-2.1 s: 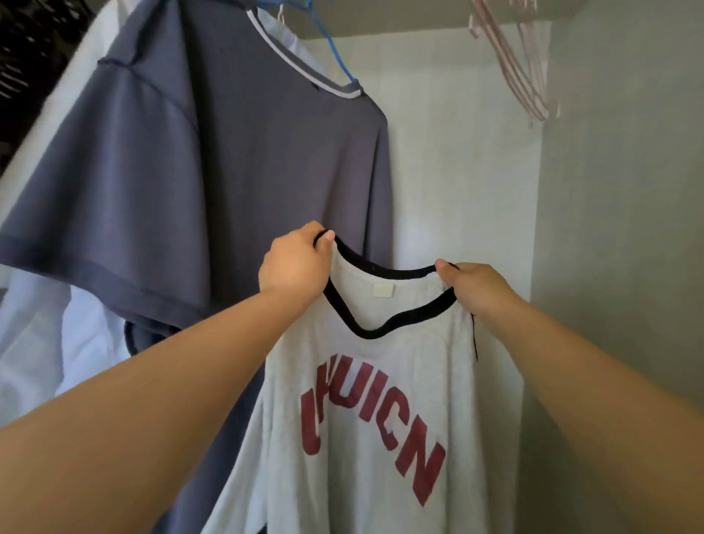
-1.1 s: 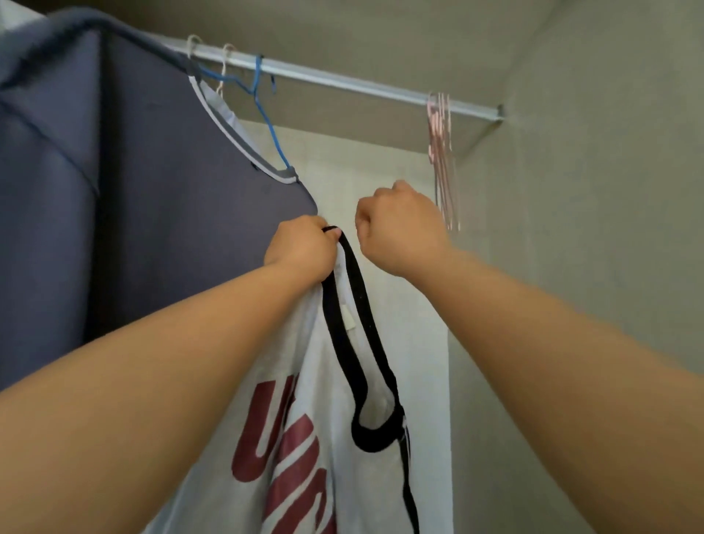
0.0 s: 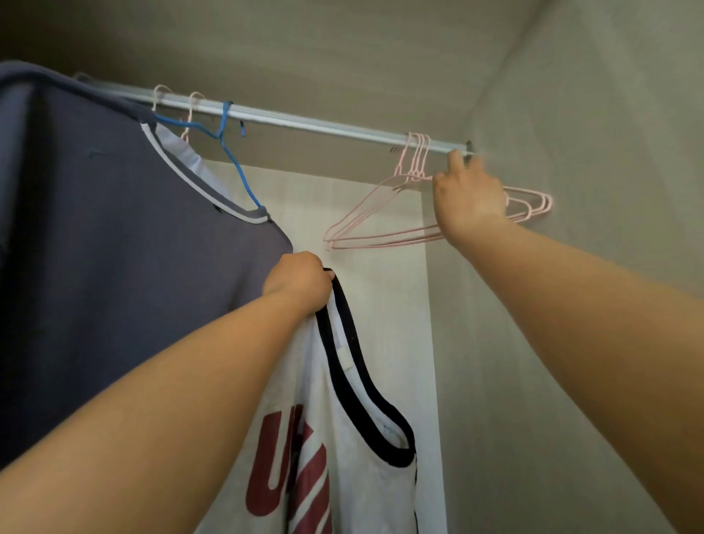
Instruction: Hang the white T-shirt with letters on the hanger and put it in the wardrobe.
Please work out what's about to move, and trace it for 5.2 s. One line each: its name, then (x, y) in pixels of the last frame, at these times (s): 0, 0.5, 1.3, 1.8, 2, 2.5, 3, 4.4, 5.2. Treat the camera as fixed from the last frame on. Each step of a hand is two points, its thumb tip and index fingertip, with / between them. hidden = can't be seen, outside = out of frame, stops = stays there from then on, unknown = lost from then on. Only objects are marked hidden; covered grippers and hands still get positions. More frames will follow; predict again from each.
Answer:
white T-shirt with black trim and large letters: (319, 440) (304, 404) (278, 409) (248, 450) outside outside outside outside outside
pink wire hanger: (407, 209) (412, 204) (357, 188) (347, 198) (351, 242) (342, 470) outside outside outside
left hand: (325, 266)/(314, 276) (304, 255)/(293, 270) (290, 268)/(281, 285) (274, 287)/(266, 305) (264, 336)/(258, 351) (224, 453)/(229, 484) (121, 532)/outside outside outside
right hand: (454, 185)/(450, 174) (474, 167)/(476, 160) (433, 208)/(427, 200) (416, 223)/(407, 205) (427, 288)/(421, 266) outside outside outside outside

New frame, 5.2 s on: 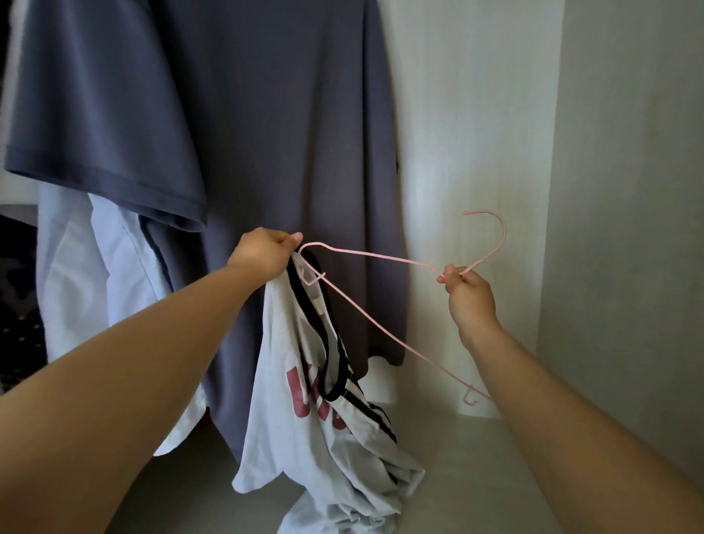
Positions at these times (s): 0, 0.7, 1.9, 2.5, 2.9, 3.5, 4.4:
white T-shirt with black trim and large letters: (321, 402) (326, 402) (346, 395) (336, 409) (329, 430) (316, 421) (344, 435)
pink wire hanger: (412, 303) (411, 313) (430, 322) (417, 320) (390, 305) (339, 281) (333, 328)
left hand: (297, 232)/(296, 253) (316, 228)/(308, 258) (330, 270)/(318, 275) (370, 270)/(368, 277) (381, 282)/(378, 294) (322, 259)/(325, 266) (314, 319)/(316, 313)
right hand: (449, 265)/(435, 279) (447, 274)/(433, 287) (456, 285)/(447, 297) (423, 276)/(415, 295) (388, 269)/(372, 275) (390, 388)/(394, 395) (448, 323)/(447, 333)

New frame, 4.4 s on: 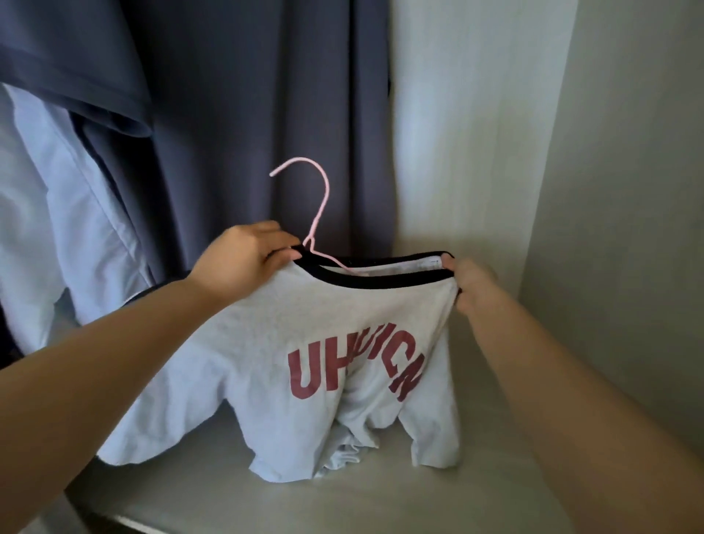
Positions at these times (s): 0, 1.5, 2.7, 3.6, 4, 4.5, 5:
white T-shirt with black trim and large letters: (324, 363) (355, 342) (349, 319) (413, 267) (422, 210) (350, 196) (358, 125)
pink wire hanger: (313, 259) (357, 184) (311, 142) (379, 23) outside outside outside
left hand: (292, 248)/(295, 243) (284, 177)/(287, 192) (250, 149)/(259, 168) (326, 39)/(336, 43) outside outside/(311, 2) outside
right hand: (434, 258)/(433, 269) (388, 187)/(385, 201) (511, 210)/(503, 212) (465, 4)/(450, 25) outside outside outside

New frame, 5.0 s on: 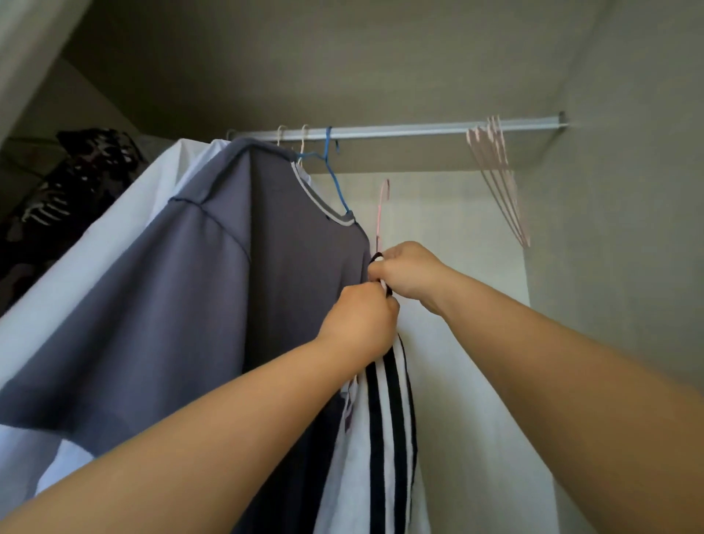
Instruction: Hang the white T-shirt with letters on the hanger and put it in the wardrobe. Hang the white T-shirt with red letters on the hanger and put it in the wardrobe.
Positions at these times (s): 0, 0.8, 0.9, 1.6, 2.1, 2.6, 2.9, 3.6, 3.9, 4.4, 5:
white T-shirt with black trim and large letters: (380, 440) (358, 329) (359, 329) (345, 317) (348, 325) (330, 365) (330, 365) hidden hidden hidden hidden
pink wire hanger: (378, 244) (391, 158) (391, 157) (352, 157) (349, 168) (349, 168) hidden hidden hidden hidden hidden
left hand: (383, 295)/(379, 310) (337, 256)/(344, 214) (336, 253)/(346, 212) (317, 237)/(340, 189) (333, 287)/(332, 243) (301, 437)/(305, 380) outside unknown
right hand: (374, 277)/(385, 275) (386, 182)/(386, 187) (388, 179)/(389, 184) (344, 178)/(347, 180) (334, 210)/(341, 210) (296, 443)/(303, 411) outside unknown

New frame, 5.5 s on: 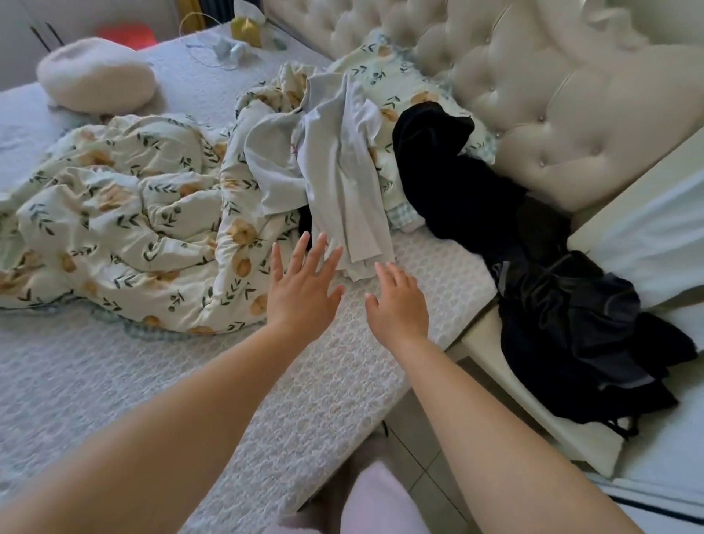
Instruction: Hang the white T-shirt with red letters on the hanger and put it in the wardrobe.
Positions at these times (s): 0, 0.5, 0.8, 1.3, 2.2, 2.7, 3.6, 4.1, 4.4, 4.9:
white T-shirt with small red script: (324, 165) (324, 165) (324, 165) (329, 177) (334, 229) (340, 254) (340, 284) (344, 285) (352, 286) (349, 289)
left hand: (344, 279)/(338, 237) (344, 215)/(332, 194) (335, 213)/(317, 202) (328, 198)/(301, 183) (339, 321)/(354, 308) (320, 281)/(304, 295) (329, 357)/(306, 358) (330, 286)/(313, 277) (336, 279)/(320, 272) (325, 283)/(321, 278)
right hand: (368, 289)/(379, 258) (380, 229)/(378, 218) (365, 215)/(364, 215) (354, 211)/(358, 213) (350, 273)/(363, 274) (360, 325)/(362, 326) (372, 265)/(367, 244) (389, 273)/(386, 273) (412, 291)/(409, 293) (382, 263)/(385, 266)

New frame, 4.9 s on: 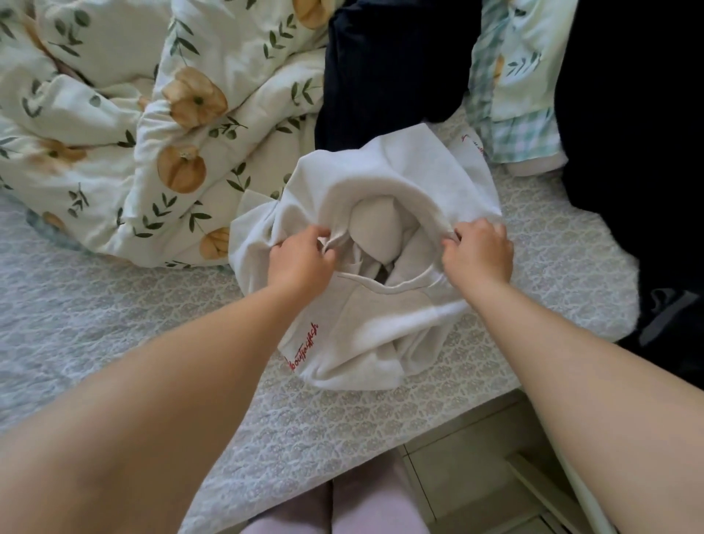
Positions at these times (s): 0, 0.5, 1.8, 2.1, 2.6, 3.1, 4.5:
left hand: (329, 241)/(326, 227) (261, 199)/(274, 223) unknown
right hand: (446, 233)/(450, 237) (496, 188)/(480, 213) unknown

